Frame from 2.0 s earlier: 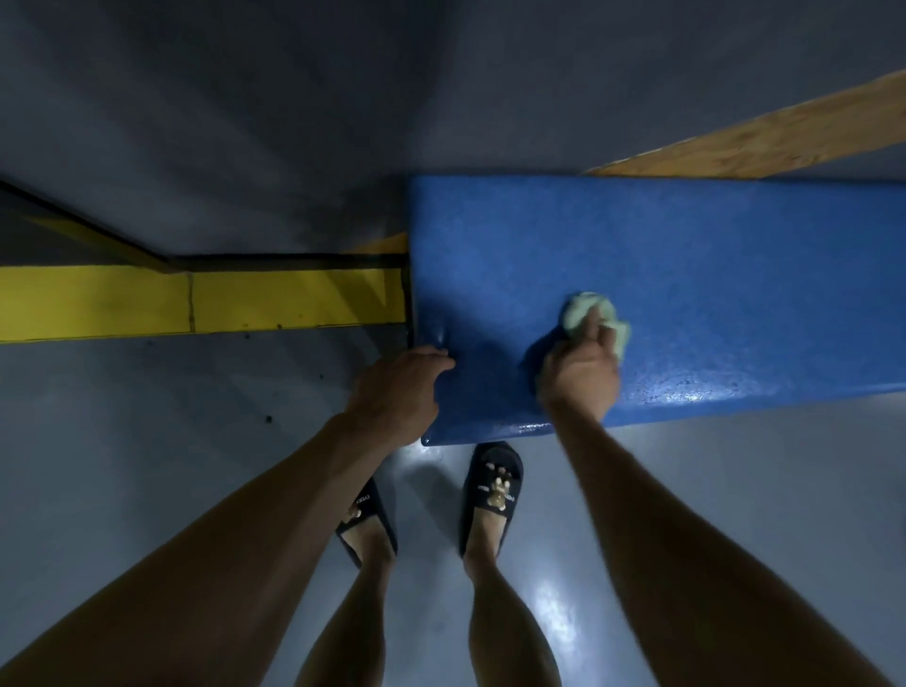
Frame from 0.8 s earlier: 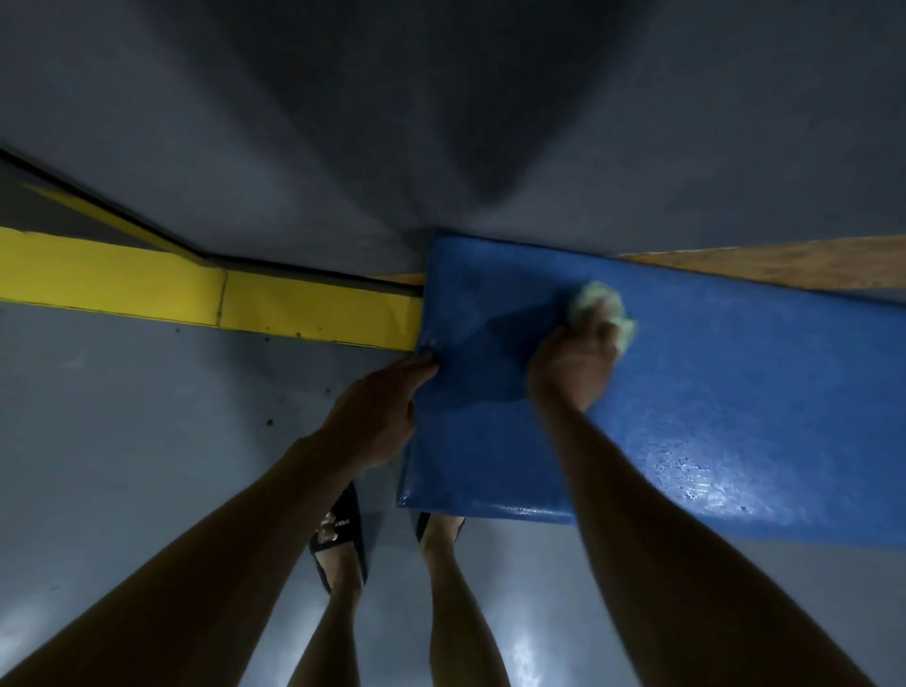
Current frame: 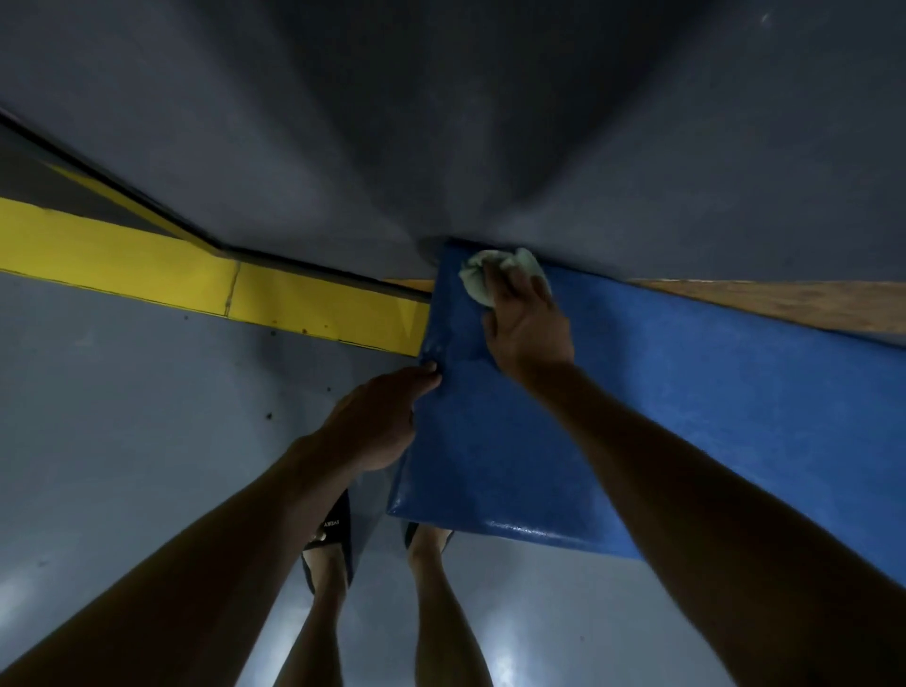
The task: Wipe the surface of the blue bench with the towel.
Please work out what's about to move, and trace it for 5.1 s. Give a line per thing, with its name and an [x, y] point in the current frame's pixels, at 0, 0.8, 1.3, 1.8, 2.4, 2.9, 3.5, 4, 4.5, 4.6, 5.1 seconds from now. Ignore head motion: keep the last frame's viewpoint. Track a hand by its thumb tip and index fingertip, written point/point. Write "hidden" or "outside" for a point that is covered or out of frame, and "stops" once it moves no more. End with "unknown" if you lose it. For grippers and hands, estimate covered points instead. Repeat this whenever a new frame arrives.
light green towel: [498, 273] [462, 262] [436, 280] [434, 282] [422, 290] [415, 360] [438, 515] [448, 545] [512, 495] [441, 492] [456, 376]
left hand: [415, 399]/[435, 362] [413, 406]/[436, 362] [413, 418]/[438, 367] [378, 442]/[407, 404] [336, 465]/[376, 451] [308, 491]/[349, 477] [292, 551]/[339, 537] [312, 547]/[356, 541] [331, 541]/[369, 535] [322, 540]/[362, 534] [325, 506]/[365, 493]
right hand: [488, 312]/[490, 262] [460, 279]/[446, 240] [481, 298]/[429, 275] [477, 296]/[434, 270] [450, 303]/[415, 282] [456, 375]/[411, 357] [465, 534]/[438, 531] [458, 583]/[420, 571] [514, 542]/[511, 496] [445, 536]/[421, 495] [461, 418]/[435, 372]

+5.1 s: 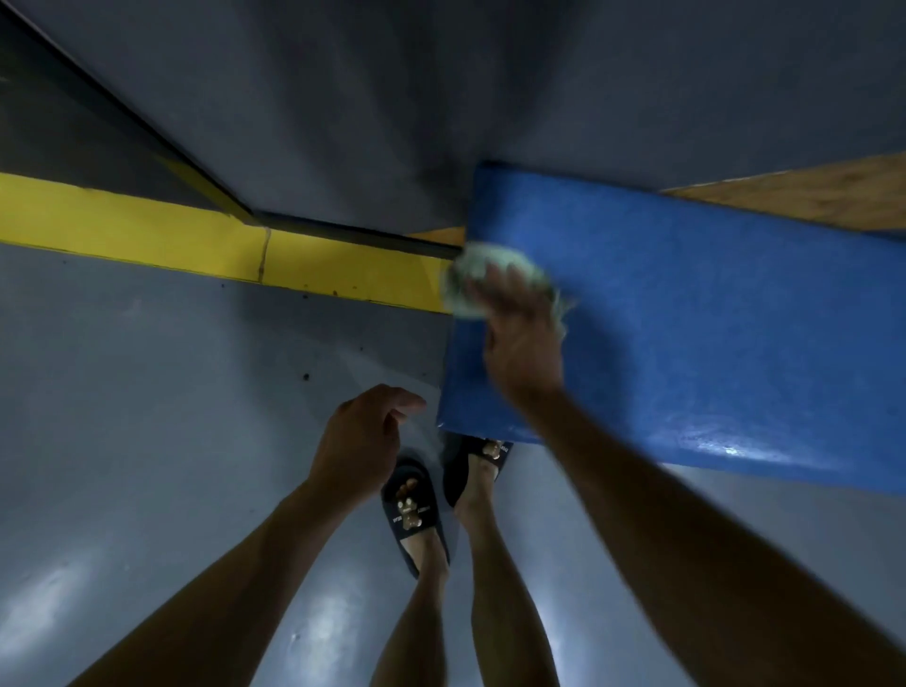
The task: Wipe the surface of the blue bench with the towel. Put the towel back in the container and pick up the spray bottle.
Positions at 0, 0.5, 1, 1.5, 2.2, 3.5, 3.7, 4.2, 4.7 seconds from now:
light green towel: [497, 283] [674, 411] [544, 422] [667, 433] [831, 443] outside outside outside outside
left hand: [381, 408]/[417, 398] [435, 421]/[472, 410] [487, 426]/[522, 417] [661, 437]/[698, 431] [857, 443]/[890, 433] outside outside outside outside
right hand: [504, 324]/[476, 281] [674, 457]/[684, 414] [589, 476]/[573, 428] [725, 502]/[703, 442] [904, 506]/[898, 457] outside outside outside outside

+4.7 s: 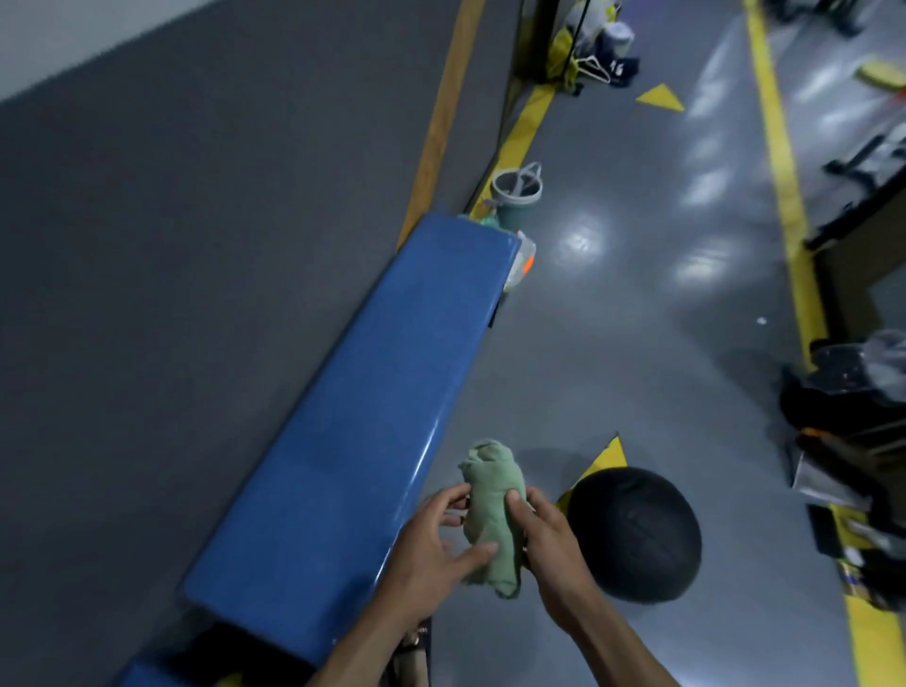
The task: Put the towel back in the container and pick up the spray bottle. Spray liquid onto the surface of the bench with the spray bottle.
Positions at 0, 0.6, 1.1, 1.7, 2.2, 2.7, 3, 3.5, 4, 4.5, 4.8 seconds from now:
light green towel: [493, 516] [579, 285] [571, 187] [538, 180] [524, 226] [506, 251] stops
teal spray bottle with grey nozzle: [490, 221] [490, 221] [490, 221] [490, 221] [490, 221] [490, 221] [489, 220] [505, 208] [511, 160] [523, 118] [532, 107]
left hand: [498, 548]/[476, 489] [611, 240]/[591, 239] [586, 148]/[576, 151] [540, 143]/[537, 146] [511, 201]/[509, 203] [489, 202]/[483, 195] [488, 204]/[486, 201] [500, 189]/[498, 188] [500, 134]/[496, 129] [490, 72]/[494, 75] [493, 56]/[499, 65]
right hand: [509, 495]/[495, 500] [602, 257]/[598, 253] [592, 154]/[591, 144] [547, 148]/[546, 152] [525, 203]/[527, 201] [528, 227]/[522, 230] [520, 211]/[515, 209] [516, 193]/[511, 188] [507, 138]/[499, 138] [503, 87]/[493, 94] [512, 73]/[508, 86]

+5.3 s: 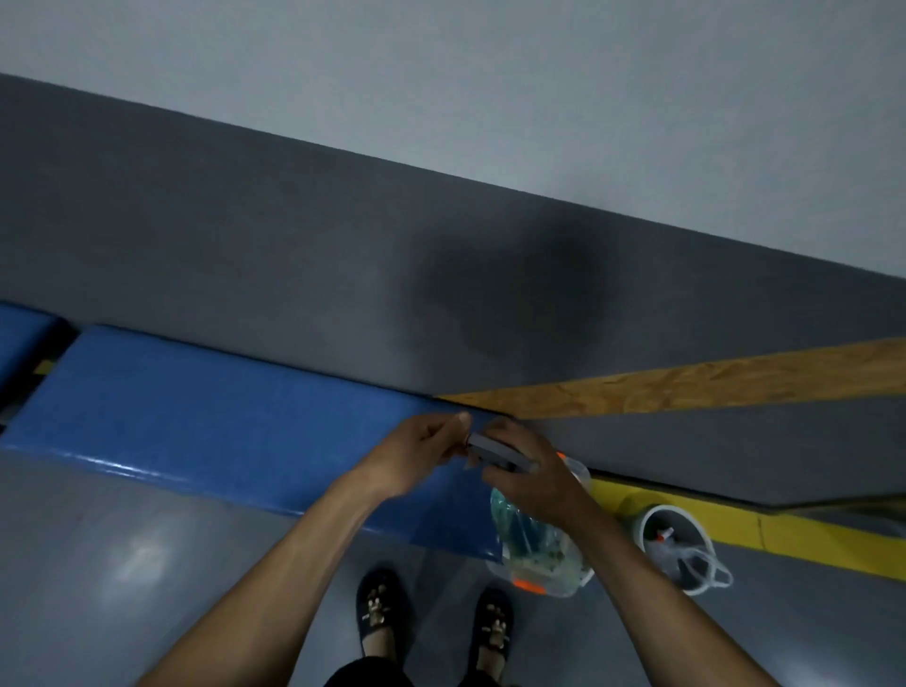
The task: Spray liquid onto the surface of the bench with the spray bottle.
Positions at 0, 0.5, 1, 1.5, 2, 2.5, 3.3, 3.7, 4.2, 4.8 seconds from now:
teal spray bottle with grey nozzle: [520, 510] [564, 545] [586, 631] [586, 604] [589, 549] [519, 592] [429, 566] [406, 546] [410, 476] [354, 486]
left hand: [467, 413]/[461, 453] [503, 468]/[517, 506] [450, 547]/[464, 581] [444, 546]/[461, 578] [427, 541]/[450, 570] [308, 564]/[339, 581] [157, 541]/[198, 558] [110, 538]/[151, 556] [130, 457]/[164, 477] [68, 473]/[106, 488]
right hand: [482, 466]/[471, 461] [547, 514]/[532, 510] [553, 582]/[549, 571] [560, 553]/[552, 539] [570, 504]/[564, 502] [473, 551]/[470, 545] [362, 528]/[366, 527] [343, 501]/[342, 494] [350, 432]/[352, 432] [273, 453]/[276, 448]

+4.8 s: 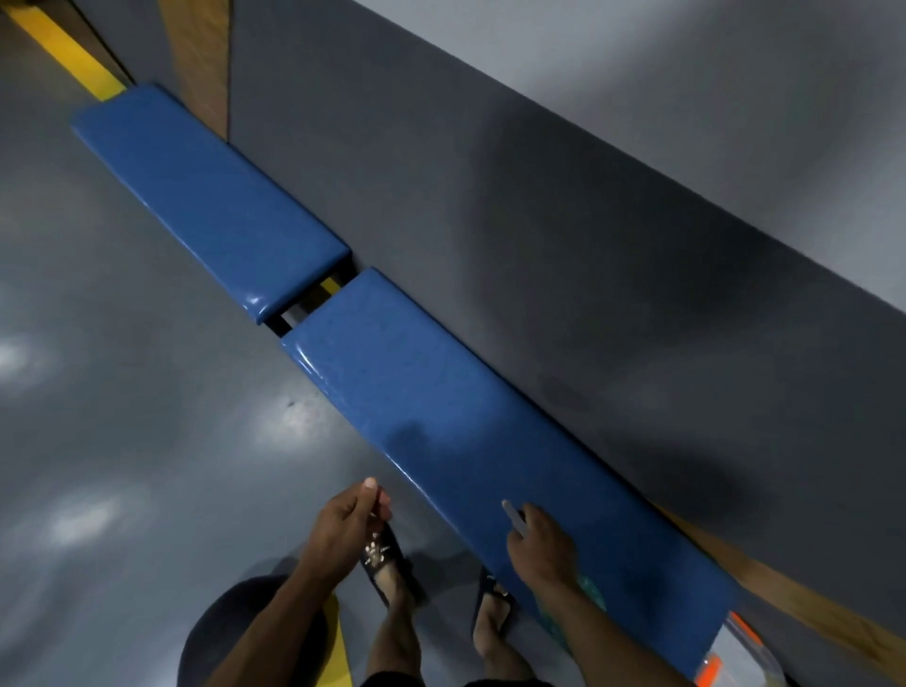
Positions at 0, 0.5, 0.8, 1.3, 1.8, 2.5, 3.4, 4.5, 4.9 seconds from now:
teal spray bottle with grey nozzle: [559, 588] [494, 525] [408, 535] [444, 448] [417, 415] [402, 370] [313, 332] [232, 286] [217, 269]
left hand: [370, 482]/[389, 509] [296, 422]/[315, 450] [239, 406]/[262, 434] [231, 369]/[251, 396] [246, 313]/[266, 334] [213, 277]/[239, 297] [128, 248]/[156, 268] [86, 194]/[112, 213] [49, 164]/[75, 185]
right hand: [518, 532]/[520, 525] [485, 467]/[486, 472] [391, 481]/[396, 480] [440, 400]/[438, 400] [377, 394]/[379, 391] [396, 330]/[399, 331] [317, 291]/[322, 293] [228, 261]/[233, 262] [226, 234]/[234, 237]

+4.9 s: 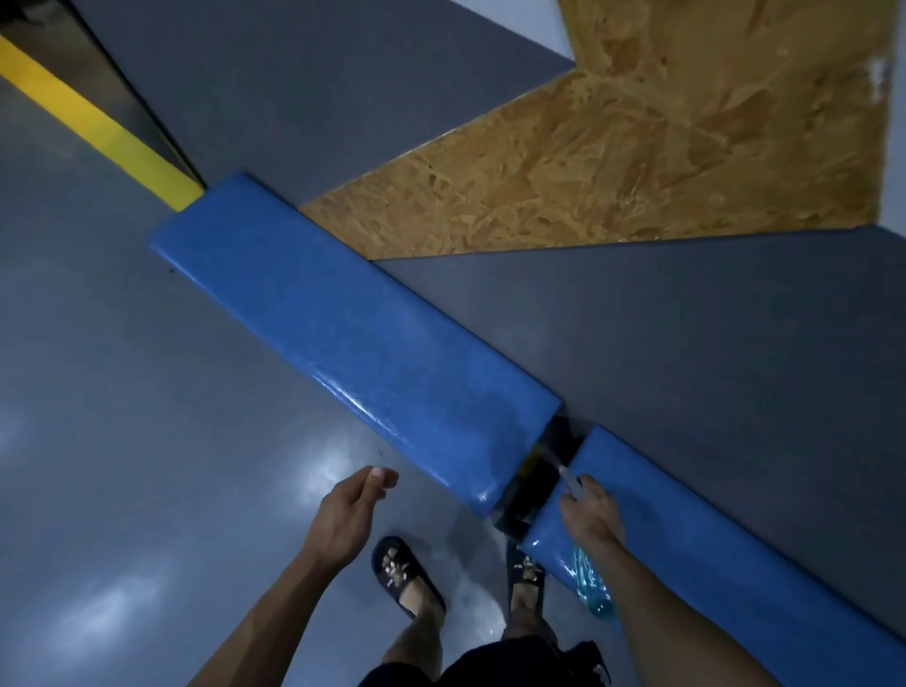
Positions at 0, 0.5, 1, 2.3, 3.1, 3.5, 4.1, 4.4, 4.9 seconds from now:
teal spray bottle with grey nozzle: [589, 564] [563, 522] [506, 462] [437, 418] [392, 364] [298, 398] [351, 307] [299, 309] [292, 269]
left hand: [375, 467]/[397, 480] [330, 446]/[355, 461] [315, 378]/[335, 396] [299, 309]/[318, 326] [195, 290]/[216, 311] [154, 276]/[179, 298] [148, 243]/[172, 265] [153, 218]/[171, 241] [131, 200]/[150, 217]
right hand: [569, 496]/[571, 494] [555, 454]/[556, 441] [495, 404]/[496, 402] [420, 378]/[425, 372] [389, 315]/[392, 316] [289, 355]/[299, 354] [346, 261]/[350, 266] [290, 279]/[291, 276] [286, 239]/[286, 239]

